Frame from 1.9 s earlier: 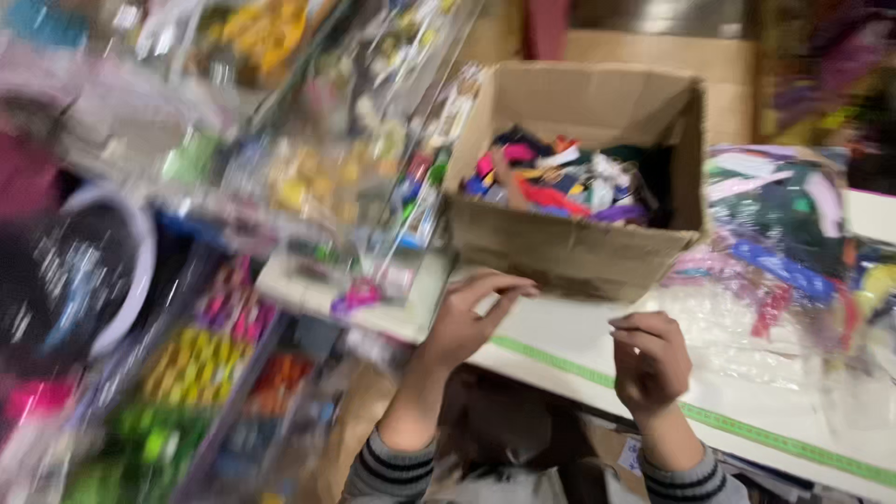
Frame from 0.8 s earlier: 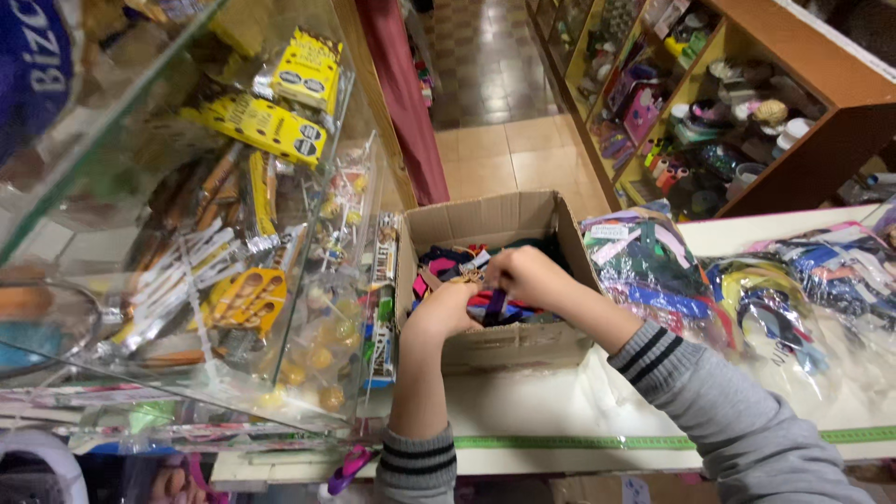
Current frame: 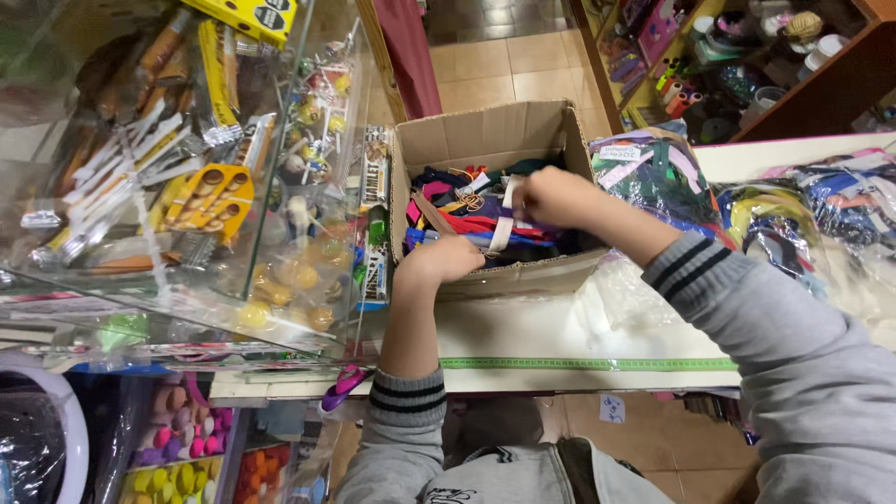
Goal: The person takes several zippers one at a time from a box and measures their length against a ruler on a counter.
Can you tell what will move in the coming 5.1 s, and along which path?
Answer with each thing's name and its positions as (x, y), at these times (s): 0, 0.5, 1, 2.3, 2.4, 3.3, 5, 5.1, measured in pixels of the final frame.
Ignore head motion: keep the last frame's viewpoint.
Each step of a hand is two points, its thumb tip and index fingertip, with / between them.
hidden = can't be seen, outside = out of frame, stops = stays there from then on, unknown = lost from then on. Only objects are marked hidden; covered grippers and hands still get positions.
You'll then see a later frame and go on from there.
purple zipper: (524, 231) (570, 240) (538, 374) (491, 358) (492, 357) (493, 350) hidden hidden
left hand: (480, 261)/(474, 260) (491, 293)/(501, 284) (467, 377)/(459, 375) (428, 390)/(422, 354) (428, 390)/(422, 353) (444, 355)/(449, 354) (442, 259)/(446, 241) (449, 225)/(452, 211)
right hand: (522, 217)/(520, 215) (604, 230)/(602, 222) (594, 381)/(599, 385) (578, 376)/(562, 344) (581, 375)/(566, 342) (543, 355)/(540, 353) (613, 272)/(605, 252) (541, 234)/(522, 230)

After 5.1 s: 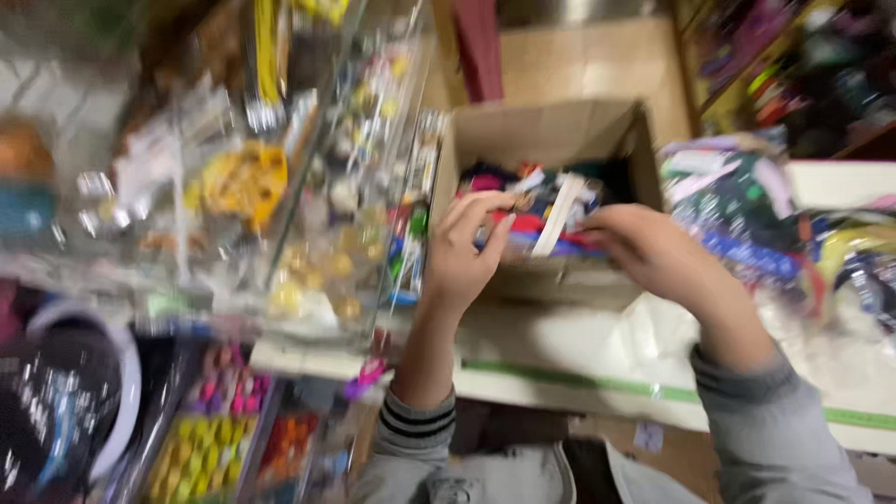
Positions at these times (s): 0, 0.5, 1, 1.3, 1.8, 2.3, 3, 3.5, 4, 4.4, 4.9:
cream-white zipper: (559, 214) (573, 205) (514, 203) (494, 187) (502, 243) (522, 338) (467, 360) (505, 360) (526, 362) (536, 350) outside
left hand: (508, 221)/(512, 207) (541, 251)/(534, 224) (538, 231)/(505, 162) (518, 198)/(485, 153) (504, 221)/(462, 186) (522, 338)/(504, 295) (449, 375)/(459, 347) (453, 374)/(466, 352) (459, 371)/(470, 353) (487, 352)/(491, 347) outside
right hand: (606, 241)/(585, 234) (576, 251)/(563, 255) (536, 221)/(524, 223) (548, 210)/(534, 210) (561, 260)/(563, 247) (542, 322)/(541, 312) (475, 350)/(480, 340) (542, 349)/(546, 336) (576, 359)/(579, 347) (570, 357)/(570, 352) (746, 494)/(752, 501)

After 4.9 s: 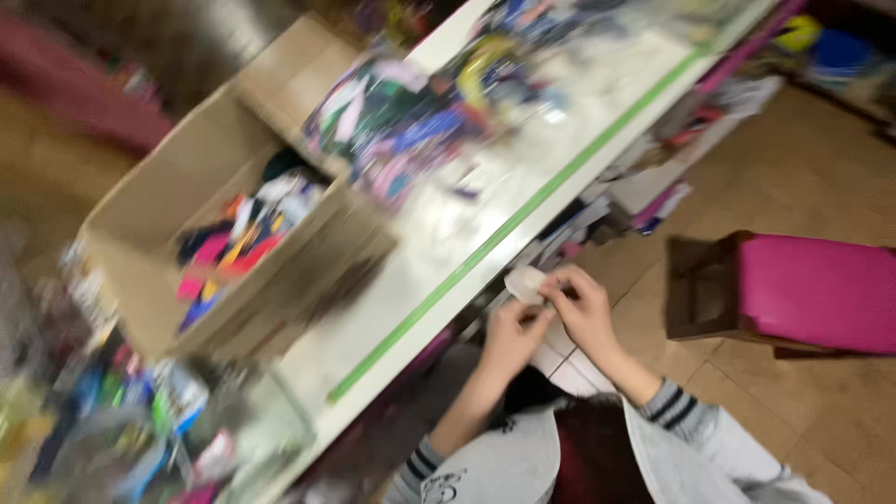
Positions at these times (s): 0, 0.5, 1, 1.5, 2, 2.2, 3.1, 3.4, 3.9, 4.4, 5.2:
cream-white zipper: (526, 284) (695, 153) hidden hidden hidden hidden hidden hidden hidden hidden hidden
brown zipper: (206, 286) (206, 286) (206, 286) (206, 286) (206, 286) (206, 286) hidden hidden hidden (168, 235) (343, 374)
clear bag of navy, blue and pale pink zippers: (574, 28) (574, 28) (560, 26) (545, 25) (545, 25) (545, 25) (545, 25) (545, 25) (545, 25) (545, 25) hidden
left hand: (547, 312)/(543, 311) (654, 233)/(650, 215) (665, 145)/(662, 141) (574, 190)/(568, 187) (438, 300)/(434, 297) (314, 346)/(317, 336) (214, 279)/(203, 267) (189, 256)/(175, 211) (402, 230)/(432, 194) (213, 318)/(194, 298) (347, 365)/(326, 358)
right hand: (538, 286)/(544, 287) (713, 166)/(714, 171) (615, 45)/(630, 7) (595, 162)/(594, 159) (467, 284)/(468, 282) (419, 293)/(420, 291) (260, 282)/(261, 289) (235, 248)/(231, 236) (223, 254)/(226, 258) (197, 207)/(182, 214) (345, 367)/(335, 360)

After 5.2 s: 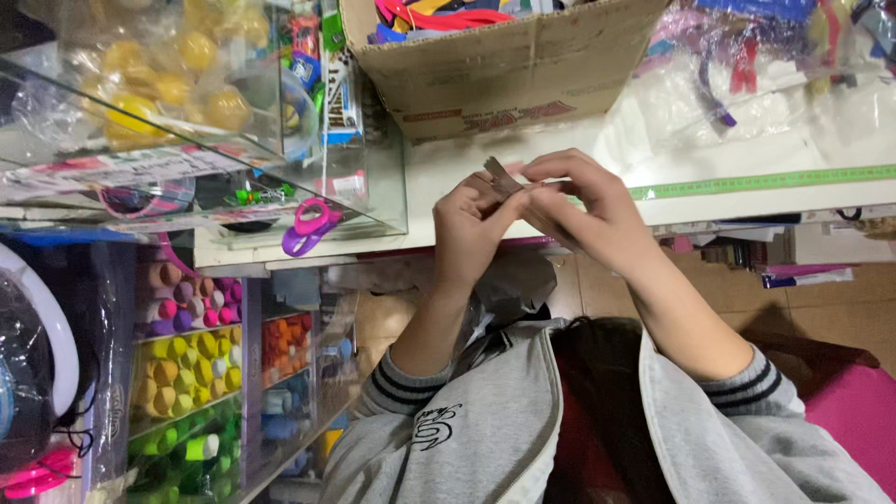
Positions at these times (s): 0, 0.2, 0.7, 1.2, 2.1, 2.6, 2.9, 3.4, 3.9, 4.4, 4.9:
brown zipper: (521, 196) (514, 203) (445, 198) (472, 197) (490, 193) (486, 194) (483, 195) (481, 196) (488, 210) (695, 229) outside
left hand: (532, 191)/(512, 168) (518, 215)/(458, 160) (403, 249)/(393, 223) (426, 225)/(417, 197) (430, 223)/(425, 202) (425, 219)/(422, 202) (423, 222)/(417, 204) (422, 221)/(415, 201) (422, 212)/(419, 201) (659, 258)/(656, 256) (809, 302)/(809, 292)
right hand: (535, 192)/(526, 177) (514, 209)/(516, 204) (452, 196)/(449, 185) (439, 202)/(447, 194) (545, 186)/(547, 175) (542, 190)/(547, 178) (549, 188)/(549, 179) (538, 191)/(542, 179) (541, 211)/(546, 205) (688, 247)/(691, 249) outside

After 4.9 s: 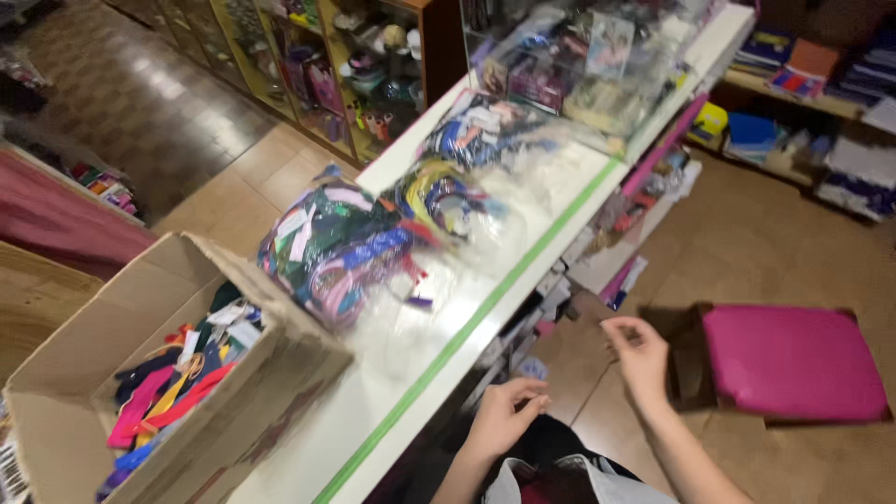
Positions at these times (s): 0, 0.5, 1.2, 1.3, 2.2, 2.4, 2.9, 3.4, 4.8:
blue zipper: hidden (180, 423) (180, 423) (180, 423) (180, 423) (180, 423) (211, 401) hidden (206, 468)
clear bag of navy, blue and pale pink zippers: (490, 140) (496, 122) (487, 129) (480, 118) (446, 154) (446, 154) (446, 154) (446, 154) hidden
left hand: (546, 398)/(546, 385) (552, 252)/(552, 245) (561, 181)/(567, 161) (563, 183)/(568, 161) (328, 425)/(321, 417) outside (48, 445)/(34, 434) (108, 423)/(106, 414) outside
right hand: (601, 324)/(604, 325) (538, 156)/(543, 138) (503, 180)/(498, 170) (487, 163)/(470, 144) (529, 218)/(528, 232) (404, 347)/(403, 347) (152, 413)/(157, 419) (222, 393)/(227, 397) (203, 501)/(199, 497)

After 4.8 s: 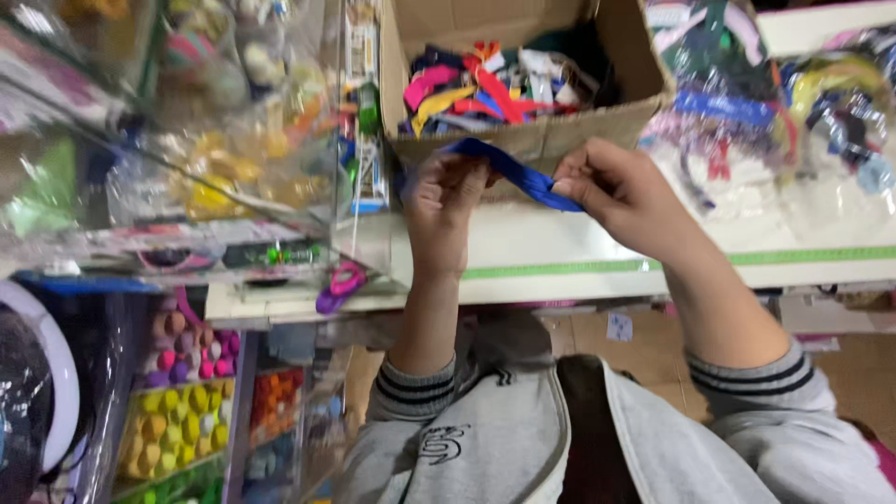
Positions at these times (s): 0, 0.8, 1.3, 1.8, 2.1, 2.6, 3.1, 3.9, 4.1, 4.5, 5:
blue zipper: (501, 165) (552, 277) (530, 281) (459, 265) (480, 269) (507, 257) (507, 259) (492, 221) (491, 235) (573, 246) (621, 193)
large clear bag of green, pink and blue zippers: (714, 98) (714, 98) (714, 98) (714, 98) (714, 98) (714, 98) (714, 98) (714, 98) (714, 98) (714, 98) (695, 101)
left hand: (487, 164)/(484, 149) (519, 300)/(510, 271) (484, 299)/(484, 284) (422, 305)/(418, 274) (434, 301)/(431, 267) (433, 296)/(438, 266) (437, 294)/(438, 267) (463, 245)/(458, 234) (467, 241)/(460, 233) (584, 266)/(587, 262) (751, 214)/(778, 172)
right hand: (558, 185)/(560, 179) (547, 285)/(556, 276) (498, 296)/(498, 287) (451, 267)/(452, 253) (450, 266)/(454, 256) (530, 253)/(522, 237) (581, 250)/(574, 239) (530, 252)/(528, 235) (536, 256)/(535, 248) (616, 269)/(618, 264) (768, 185)/(783, 160)

